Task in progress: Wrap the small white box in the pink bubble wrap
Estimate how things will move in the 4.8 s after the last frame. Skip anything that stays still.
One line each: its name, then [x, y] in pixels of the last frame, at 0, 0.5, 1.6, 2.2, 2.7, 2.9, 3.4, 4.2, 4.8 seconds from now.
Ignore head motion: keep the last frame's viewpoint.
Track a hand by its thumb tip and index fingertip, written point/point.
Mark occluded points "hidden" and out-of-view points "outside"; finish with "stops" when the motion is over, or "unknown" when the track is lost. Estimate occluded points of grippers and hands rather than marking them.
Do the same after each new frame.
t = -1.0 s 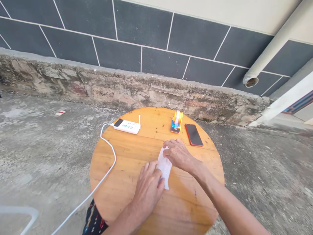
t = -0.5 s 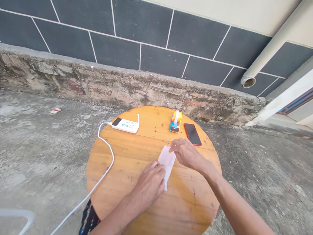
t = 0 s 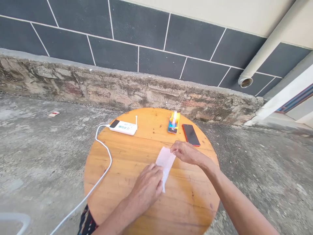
pink bubble wrap sheet: [165, 166] [163, 169] [163, 169] [163, 169] [162, 170] [162, 169] [161, 169] [159, 170] [158, 170]
left hand: [157, 180]/[161, 184] [157, 180]/[160, 185] [158, 183]/[160, 189] [158, 182]/[161, 185] [159, 181]/[164, 181] [160, 180]/[163, 178] [159, 173]/[162, 171] [156, 166]/[155, 169] [153, 167]/[155, 162]
right hand: [177, 152]/[170, 152] [165, 152]/[162, 155] [166, 198]/[160, 179] [166, 192]/[159, 179] [168, 192]/[160, 179] [168, 191]/[161, 178] [168, 190]/[160, 178] [169, 189]/[161, 183] [165, 182]/[159, 178]

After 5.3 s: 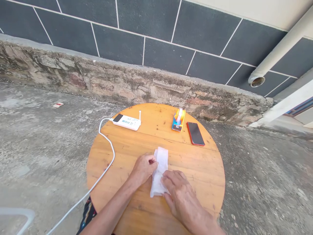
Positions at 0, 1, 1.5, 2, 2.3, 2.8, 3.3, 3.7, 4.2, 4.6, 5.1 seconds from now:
pink bubble wrap sheet: [159, 170] [160, 172] [159, 171] [159, 170] [160, 170] [161, 169] [160, 168] [159, 168] [160, 165] [158, 177] [158, 178]
small white box with red logo: [157, 183] [157, 184] [158, 180] [159, 180] [160, 182] [161, 180] [159, 177] [159, 170] [160, 166] [158, 178] [158, 179]
left hand: [156, 163]/[155, 168] [156, 167]/[157, 170] [152, 164]/[156, 164] [154, 180]/[161, 174] [153, 181]/[161, 178] [154, 178]/[162, 176] [158, 176]/[160, 165] [158, 168]/[160, 168] [157, 155]/[158, 158] [154, 175]/[156, 167] [154, 176]/[156, 169]
right hand: [169, 193]/[161, 186] [167, 194]/[161, 188] [164, 183]/[161, 178] [163, 179]/[160, 178] [164, 171]/[160, 176] [163, 187]/[160, 169] [162, 187]/[156, 172] [161, 176]/[159, 173] [160, 161]/[161, 163] [160, 173]/[160, 177] [167, 157]/[164, 159]

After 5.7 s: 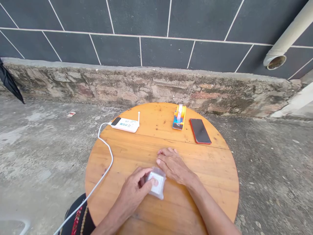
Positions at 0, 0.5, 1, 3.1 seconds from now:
pink bubble wrap sheet: [156, 183] [156, 183] [157, 184] [151, 189]
left hand: [152, 179]/[155, 171] [153, 179]/[156, 171] [153, 180]/[155, 172] outside/[128, 232]
right hand: [159, 160]/[159, 165] [159, 160]/[156, 156] [161, 163]/[157, 158] [164, 206]/[174, 179]

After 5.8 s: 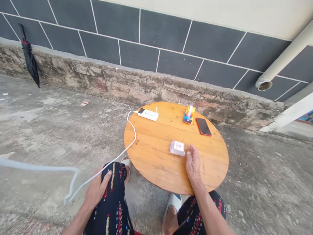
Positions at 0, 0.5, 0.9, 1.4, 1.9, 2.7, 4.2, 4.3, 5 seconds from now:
left hand: [113, 174]/[109, 164] [143, 204]/[147, 190] [169, 144]/[167, 137] [176, 140]/[173, 134] [171, 137]/[169, 132] [169, 137]/[168, 133] [176, 147]/[176, 142] stops
right hand: [189, 151]/[191, 145] [189, 151]/[190, 145] [193, 147]/[191, 142] [188, 137]/[182, 134] [195, 137]/[187, 133] [198, 138]/[190, 134] [186, 143]/[185, 142] [183, 143]/[182, 141] [181, 140]/[180, 142]

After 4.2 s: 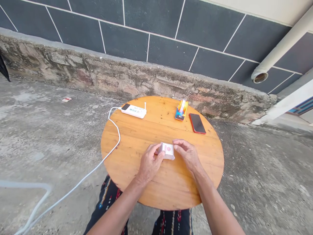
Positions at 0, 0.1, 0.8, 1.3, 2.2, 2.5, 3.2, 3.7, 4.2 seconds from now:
small white box with red logo: [168, 151] [168, 151] [168, 151] [167, 154] [166, 158] [165, 157] [166, 155] [165, 155] [168, 153]
left hand: [163, 151]/[164, 145] [163, 151]/[164, 145] [163, 152]/[165, 145] [162, 157]/[163, 143] [166, 164]/[168, 150] [165, 162]/[166, 151] [165, 156]/[167, 147] [166, 155]/[166, 147] [166, 136]/[166, 133]
right hand: [175, 146]/[174, 144] [171, 147]/[171, 143] [169, 142]/[167, 144] [171, 136]/[170, 140] [175, 121]/[176, 125] [177, 121]/[176, 124] [170, 126]/[175, 129] [187, 139]/[189, 146] [183, 134]/[182, 139]

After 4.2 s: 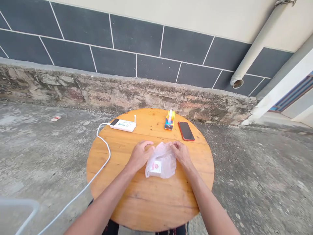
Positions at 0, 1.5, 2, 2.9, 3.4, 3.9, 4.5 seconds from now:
pink bubble wrap sheet: [161, 161] [156, 157] [157, 156] [156, 170] [156, 162] [158, 171] [157, 167]
left hand: [153, 148]/[154, 145] [137, 149]/[138, 149] [140, 162]/[148, 150] [142, 206]/[133, 208] [137, 170]/[147, 162] [147, 172]/[143, 158] [150, 180]/[143, 158]
right hand: [171, 144]/[171, 148] [175, 145]/[173, 146] [174, 144]/[173, 146] [175, 144]/[174, 145] [176, 144]/[174, 145] [173, 142]/[172, 144] [166, 163]/[168, 149]

